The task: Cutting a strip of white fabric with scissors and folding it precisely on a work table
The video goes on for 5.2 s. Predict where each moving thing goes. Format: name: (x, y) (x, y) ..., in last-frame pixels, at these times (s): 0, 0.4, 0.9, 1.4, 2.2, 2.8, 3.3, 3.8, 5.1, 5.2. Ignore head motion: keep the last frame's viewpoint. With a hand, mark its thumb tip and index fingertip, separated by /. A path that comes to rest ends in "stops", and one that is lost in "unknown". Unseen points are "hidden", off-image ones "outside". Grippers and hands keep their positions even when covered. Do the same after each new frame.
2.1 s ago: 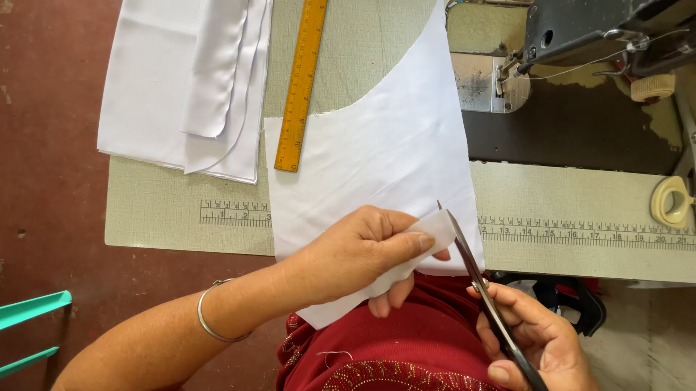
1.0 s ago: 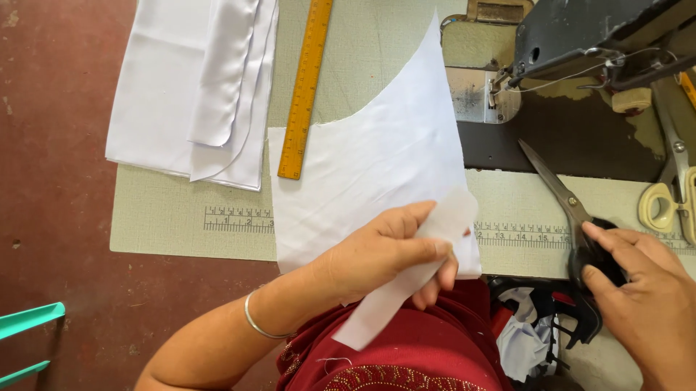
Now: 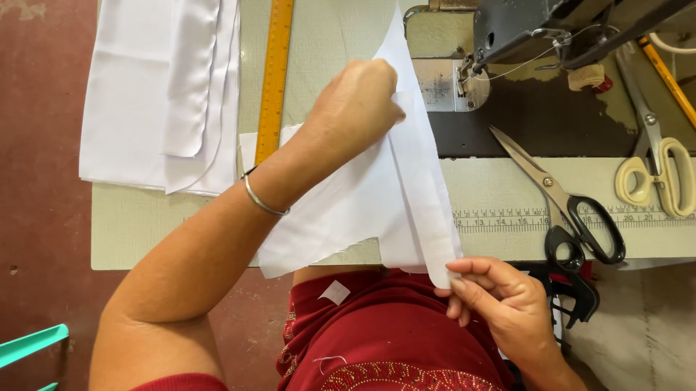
narrow white fabric strip: (420, 187) (426, 178) (427, 172) (426, 171) (429, 172) (429, 172) (427, 171) (426, 170) stops
left hand: (399, 119)/(374, 115) (404, 100)/(373, 99) (399, 95)/(381, 95) (384, 86)/(418, 46) (420, 135)/(408, 127) (412, 130)/(410, 146) (413, 152)/(408, 143) (418, 149)/(394, 135) (407, 109)/(385, 84) (402, 92)/(385, 86)
right hand: (457, 284)/(449, 268) (460, 267)/(454, 253) (458, 260)/(451, 246) (456, 261)/(450, 248) (445, 251)/(453, 236) (438, 263)/(447, 239) (446, 259)/(446, 238) stops

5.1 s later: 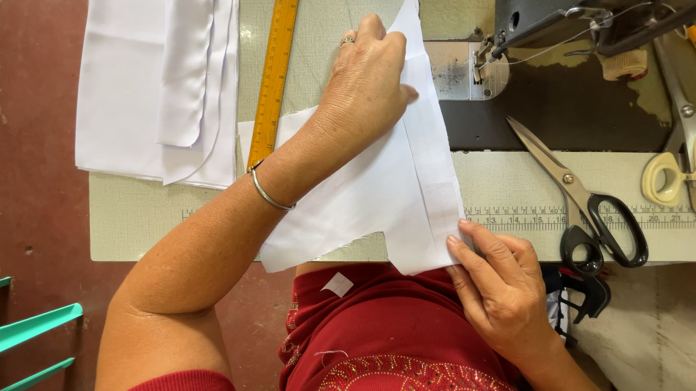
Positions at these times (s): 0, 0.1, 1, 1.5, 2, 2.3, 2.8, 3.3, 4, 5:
narrow white fabric strip: (431, 157) (431, 158) (430, 158) (429, 159) (428, 157) (436, 151) (478, 313) (475, 325) (429, 153) (436, 158)
white fabric panel with curved edge: (372, 172) (372, 172) (372, 170) (370, 165) (372, 164) (373, 167) (428, 313) (426, 332) (387, 147) (394, 166)
left hand: (414, 96)/(390, 68) (409, 77)/(390, 70) (404, 79)/(391, 46) (398, 81)/(386, 57) (393, 72)/(396, 59) (411, 60)/(396, 56) outside/(506, 376) outside/(485, 379) (403, 64)/(404, 41) (422, 119)/(401, 59)
right hand: (453, 260)/(453, 238) (454, 259)/(453, 239) (453, 261)/(453, 240) (452, 260)/(453, 239) (452, 259)/(452, 236) (447, 268)/(445, 238) (489, 264)/(474, 242) (474, 270)/(466, 268) (445, 263)/(446, 233) (473, 258)/(465, 241)

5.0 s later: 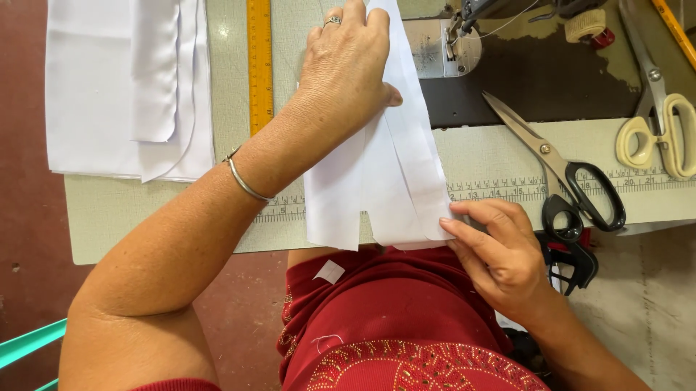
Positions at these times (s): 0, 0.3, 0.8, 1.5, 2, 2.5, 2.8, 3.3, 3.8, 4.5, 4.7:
narrow white fabric strip: (413, 141) (414, 139) (422, 118) (500, 139) (309, 232) (261, 229) (272, 225) (269, 226) (288, 227) (398, 238) (406, 237)
white fabric panel with curved edge: (372, 152) (369, 152) (373, 162) (369, 130) (410, 101) stops
left hand: (399, 104)/(373, 44) (402, 97)/(375, 55) (416, 14)/(421, 18) (400, 246)/(372, 176) (382, 362)/(385, 357) (248, 268)/(224, 237) (231, 273)/(237, 235) (236, 264)/(244, 233) (305, 270)/(289, 231) (435, 211)/(425, 230) (444, 208)/(433, 228)
right hand: (455, 237)/(446, 220) (452, 238)/(442, 224) (452, 242)/(456, 213) (530, 206)/(533, 156) (378, 225)/(321, 240) (332, 219)/(280, 230) (359, 218)/(342, 189) (378, 212)/(369, 176) (379, 223)/(364, 186) (569, 212)/(575, 175) (584, 225)/(582, 177)

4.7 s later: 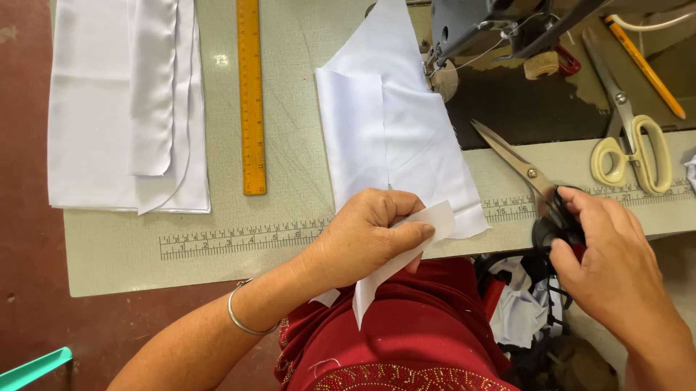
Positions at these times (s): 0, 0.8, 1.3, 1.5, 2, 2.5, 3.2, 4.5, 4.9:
black-handled scissors: (539, 184) (492, 295) (490, 294) (490, 296) (494, 301) (539, 270) (533, 296) (469, 298) (469, 300)
narrow white fabric strip: (394, 261) (389, 259) (393, 264) (392, 267) (406, 272) (473, 326) (402, 263) (373, 272) (372, 273)
left hand: (428, 231)/(418, 251) (426, 226)/(431, 245) (429, 234)/(435, 251) (432, 235)/(431, 259) (449, 242)/(437, 266) (493, 330)/(461, 325) (380, 225)/(363, 172) (422, 245)/(409, 247) (420, 247)/(407, 249)
right hand: (568, 242)/(563, 195) (498, 359)/(493, 284) (491, 357)/(490, 279) (488, 359)/(490, 283) (485, 362)/(491, 289) (502, 324)/(521, 262) (485, 332)/(515, 283) (470, 361)/(464, 288) (466, 363)/(460, 292)

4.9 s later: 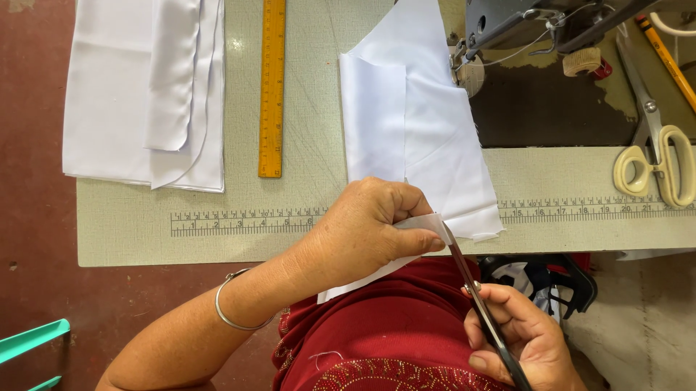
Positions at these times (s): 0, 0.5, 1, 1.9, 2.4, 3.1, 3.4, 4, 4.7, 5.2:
black-handled scissors: (480, 301) (476, 300) (476, 303) (477, 307) (476, 309) (478, 317) (477, 318) (479, 323) (475, 320) (467, 313)
narrow white fabric strip: (386, 265) (385, 266) (382, 269) (359, 272) (353, 271) (350, 277) (338, 278) (323, 278) (317, 277) (308, 274)
left hand: (438, 242)/(423, 243) (436, 240)/(419, 242) (434, 247)/(418, 246) (410, 258)/(385, 256) (404, 254)/(390, 258) (381, 262)/(363, 262) (378, 272)/(361, 267) (367, 276)/(351, 265) (368, 281)/(352, 269) (361, 282)/(353, 272)
right hand: (471, 363)/(470, 292) (464, 360)/(469, 290) (464, 360)/(470, 292) (468, 365)/(469, 298) (471, 367)/(470, 300) (478, 377)/(475, 311) (481, 378)/(474, 312) (483, 382)/(477, 312) (480, 361)/(472, 308) (484, 337)/(465, 302)

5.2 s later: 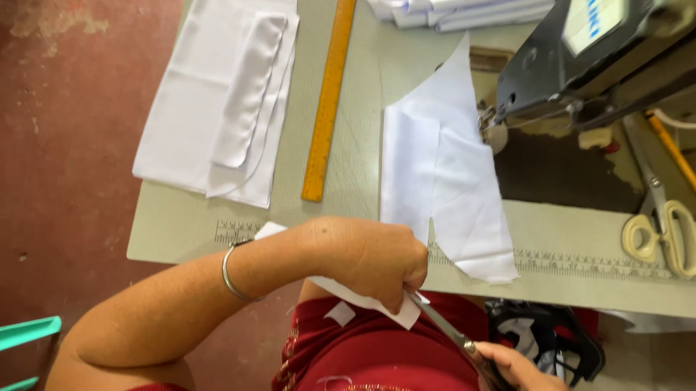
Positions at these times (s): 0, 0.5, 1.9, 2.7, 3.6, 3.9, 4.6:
black-handled scissors: (476, 355) (479, 357) (583, 293) (606, 231) stops
narrow white fabric strip: (339, 289) (341, 289) (359, 282) (478, 255) (467, 334) (478, 289) (457, 202)
white fabric panel with curved edge: (446, 174) (446, 174) (446, 174) (446, 174) (419, 192) (395, 189) (392, 190)
left hand: (388, 302)/(381, 292) (386, 299)/(383, 292) (427, 259)/(435, 256) (469, 206)/(483, 178) (331, 218)/(326, 222) (322, 230)/(324, 186) (460, 235)/(453, 167)
right hand: (491, 383)/(473, 344) outside/(481, 348) (560, 343)/(580, 288) (489, 284)/(506, 263) (477, 335)/(466, 302) (489, 293)/(486, 260) (505, 219)/(503, 194)

